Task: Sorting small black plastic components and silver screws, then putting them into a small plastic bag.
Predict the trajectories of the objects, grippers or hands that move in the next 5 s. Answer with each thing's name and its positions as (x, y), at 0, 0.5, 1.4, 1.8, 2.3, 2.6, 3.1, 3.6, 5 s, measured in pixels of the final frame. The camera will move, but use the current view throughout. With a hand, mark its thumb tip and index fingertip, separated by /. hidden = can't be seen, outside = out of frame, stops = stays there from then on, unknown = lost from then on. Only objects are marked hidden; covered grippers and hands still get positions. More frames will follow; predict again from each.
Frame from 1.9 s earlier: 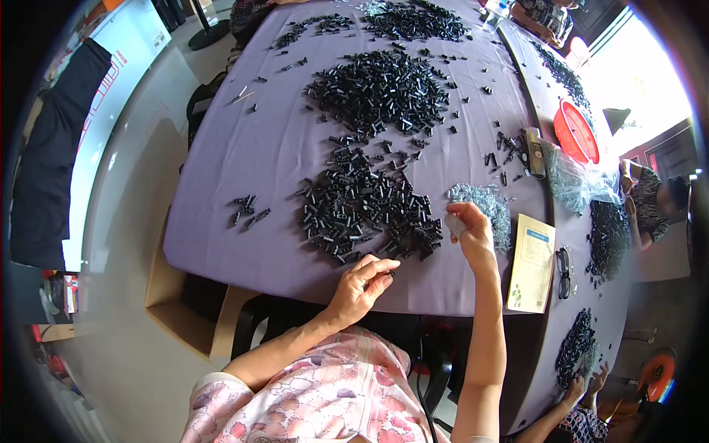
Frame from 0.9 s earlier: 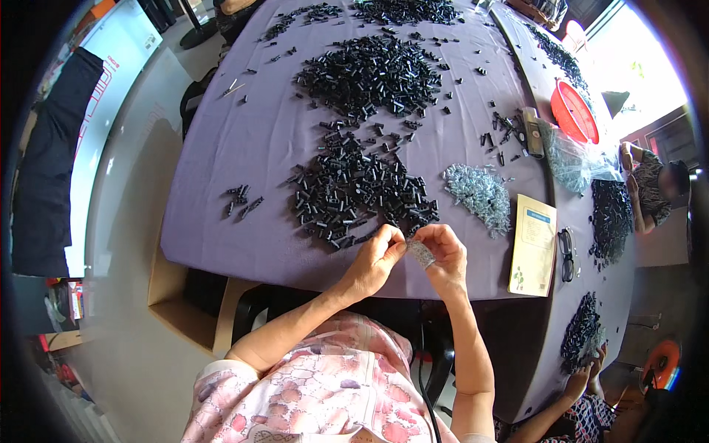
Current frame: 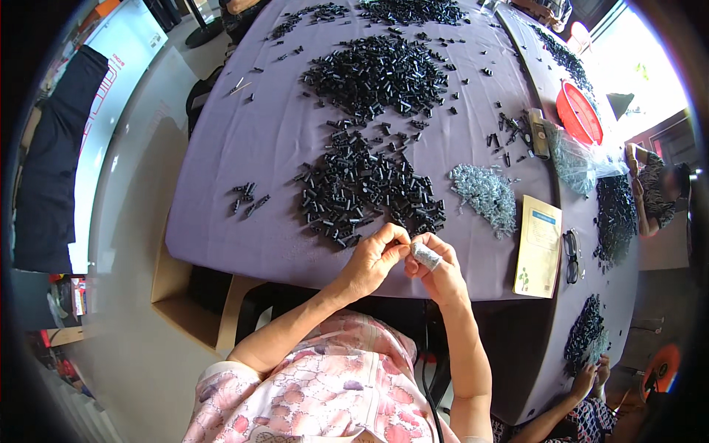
small black plastic component: hidden (400, 246) (396, 254) (390, 259) (392, 251) (393, 253) (393, 254) (403, 258) (403, 263)
left hand: (407, 247)/(405, 239) (405, 253)/(399, 239) (402, 258)/(396, 250) (398, 263)/(394, 257) (396, 258)/(395, 246) (397, 260)/(394, 249) (397, 261)/(397, 251) (402, 268)/(402, 256) (404, 272)/(403, 259)
right hand: (416, 245)/(412, 247) (428, 262)/(415, 244) (431, 273)/(424, 256) (462, 250)/(462, 232) (451, 242)/(446, 221) (452, 238)/(446, 221) (449, 249)/(447, 235) (423, 270)/(418, 256) (429, 277)/(424, 258)

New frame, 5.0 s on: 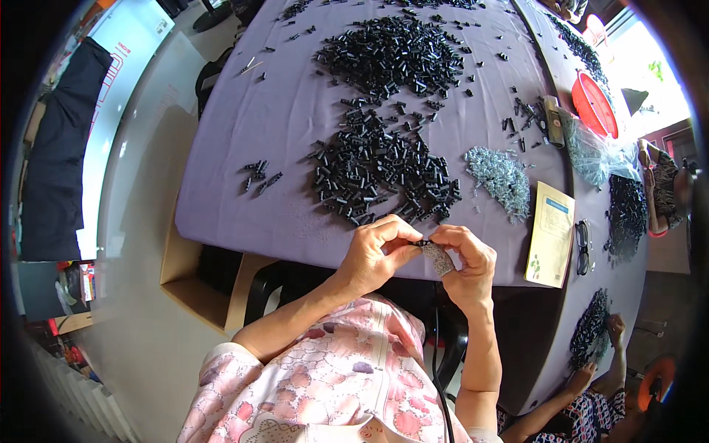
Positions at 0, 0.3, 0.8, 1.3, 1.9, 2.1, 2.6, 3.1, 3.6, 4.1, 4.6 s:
small black plastic component: (418, 243) (419, 247) (424, 236) (427, 236) (422, 232) (421, 234) (410, 226) (283, 188) stops
left hand: (418, 252)/(417, 239) (418, 252)/(419, 239) (418, 233)/(419, 230) (422, 235)/(422, 231) (413, 232)/(423, 236) (414, 229)/(423, 236) (400, 226)/(406, 230) (284, 192)/(280, 186) (363, 221)/(362, 216) (412, 227)/(407, 222) (407, 241)/(406, 232)
right hand: (442, 259)/(438, 239) (444, 254)/(435, 240) (436, 257)/(431, 228) (427, 253)/(431, 221) (422, 248)/(425, 221) (423, 250)/(423, 223) (419, 248)/(425, 217) (486, 220)/(484, 206) (489, 228)/(489, 210) (480, 238)/(477, 216) (434, 255)/(426, 233)

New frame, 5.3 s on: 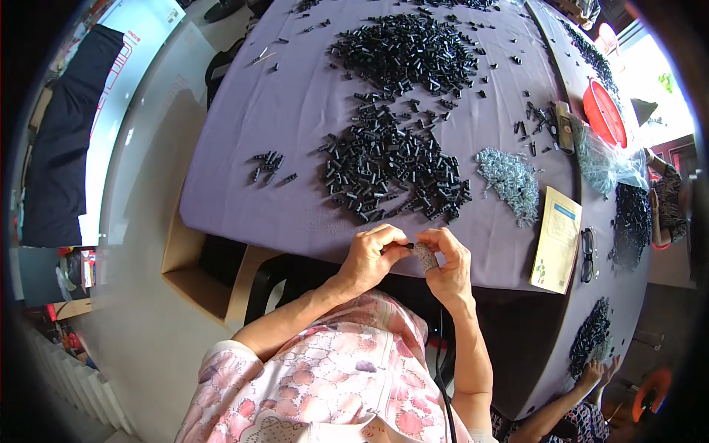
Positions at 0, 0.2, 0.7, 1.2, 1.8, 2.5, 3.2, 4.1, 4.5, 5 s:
small black plastic component: (407, 246) (408, 246) (401, 256) (394, 245) (391, 242) (388, 242) (393, 236) (410, 226) (415, 224) (412, 232)
left hand: (405, 252)/(404, 242) (405, 250)/(405, 241) (398, 258)/(399, 251) (395, 250)/(395, 240) (392, 250)/(390, 242) (391, 248)/(386, 240) (393, 245)/(392, 234) (407, 228)/(408, 223) (411, 227)/(412, 224) (403, 227)/(417, 228)
right hand: (430, 259)/(421, 238) (431, 261)/(420, 239) (414, 263)/(410, 251) (421, 259)/(404, 240) (404, 247)/(399, 232) (399, 225)/(390, 208) (416, 245)/(407, 232) (413, 246)/(411, 217) (411, 242)/(413, 212) (412, 239)/(413, 217)

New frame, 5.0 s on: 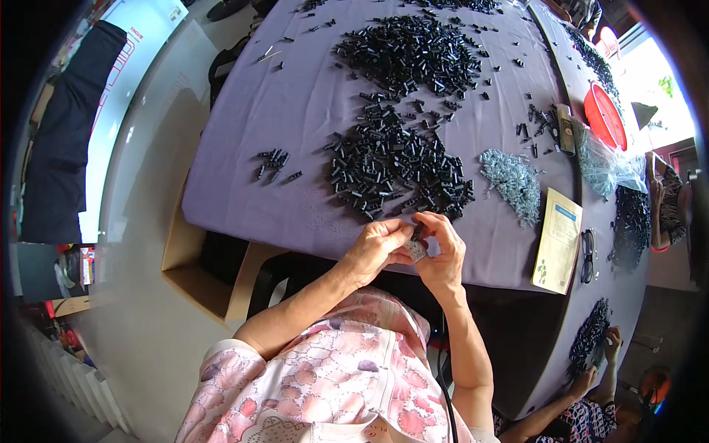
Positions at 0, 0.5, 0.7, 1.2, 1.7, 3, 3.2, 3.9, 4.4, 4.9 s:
small black plastic component: (418, 230) (419, 231) (414, 230) (391, 219) (306, 185) stops
small black plastic component: hidden hidden hidden hidden hidden (413, 220) (414, 226) (402, 244) (386, 234) (390, 230)
left hand: (408, 226)/(422, 227) (410, 226)/(421, 227) (404, 223)/(415, 227) (387, 217)/(392, 223) (306, 189)/(301, 186) (410, 223)/(412, 213) (410, 230)/(415, 219) (398, 246)/(402, 237) (387, 242)/(387, 232) (389, 237)/(389, 226)
right hand: (417, 238)/(419, 216) (418, 240)/(419, 218) (413, 241)/(414, 219) (434, 237)/(436, 208) (490, 198)/(490, 191) (446, 235)/(445, 221) (434, 242)/(429, 224) (418, 250)/(416, 238) (405, 237)/(402, 223) (417, 237)/(414, 220)

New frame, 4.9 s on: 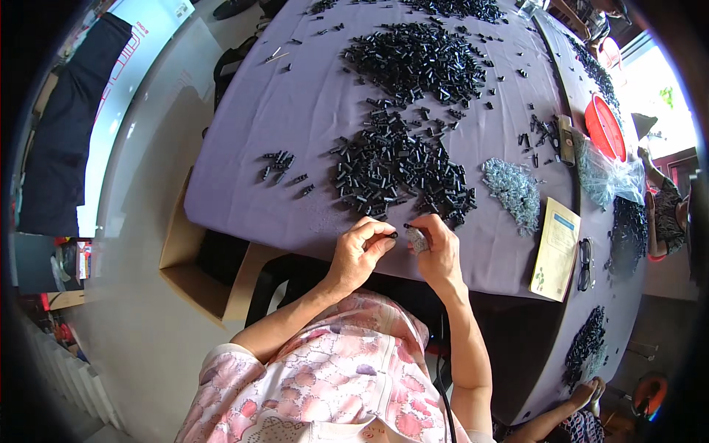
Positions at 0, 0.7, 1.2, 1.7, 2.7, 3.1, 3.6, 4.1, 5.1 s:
small black plastic component: (392, 235) (400, 243) (411, 246) (415, 248) (421, 234) (425, 234) (425, 240) (421, 242) (376, 211)
left hand: (391, 242)/(391, 231) (400, 249)/(401, 239) (409, 253)/(410, 242) (414, 255)/(415, 244) (419, 237)/(419, 231) (417, 236)/(423, 231) (415, 235)/(427, 239) (413, 233)/(423, 234) (368, 211)/(377, 212)
right hand: (418, 242)/(415, 226) (428, 259)/(415, 238) (436, 261)/(424, 241) (441, 265)/(427, 245) (418, 250)/(421, 224) (419, 246)/(426, 222) (420, 250)/(427, 227) (421, 252)/(423, 230) (496, 207)/(493, 197)

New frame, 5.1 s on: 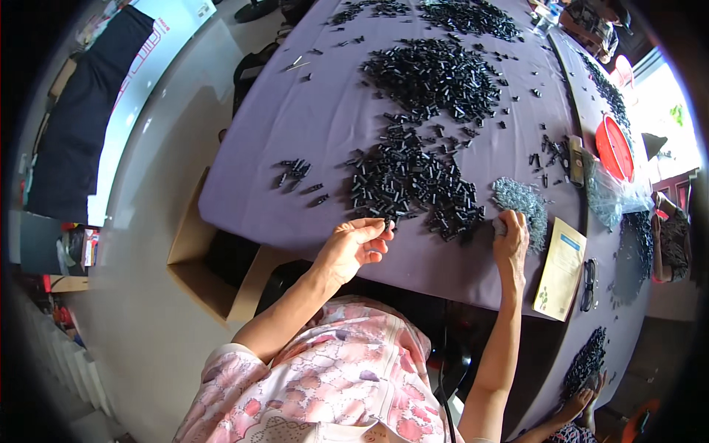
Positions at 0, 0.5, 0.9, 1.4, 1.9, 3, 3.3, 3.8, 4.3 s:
small black plastic component: (388, 224) (312, 205) hidden hidden hidden hidden hidden hidden hidden
small black plastic component: hidden hidden hidden hidden hidden (415, 253) (413, 257) (369, 239) (383, 242)
left hand: (380, 223)/(389, 226) (320, 207)/(314, 199) (328, 181)/(308, 157) (360, 201)/(358, 189) (409, 219)/(411, 210) (409, 242)/(410, 241) (408, 248)/(407, 248) (361, 231)/(362, 229) unknown
right hand: (505, 226)/(502, 217) (506, 222)/(507, 216) (508, 230)/(507, 219) (512, 235)/(512, 222) (479, 259)/(479, 245) (430, 277)/(425, 252) (421, 274)/(422, 255) (414, 245)/(405, 226) (405, 228)/(403, 218)

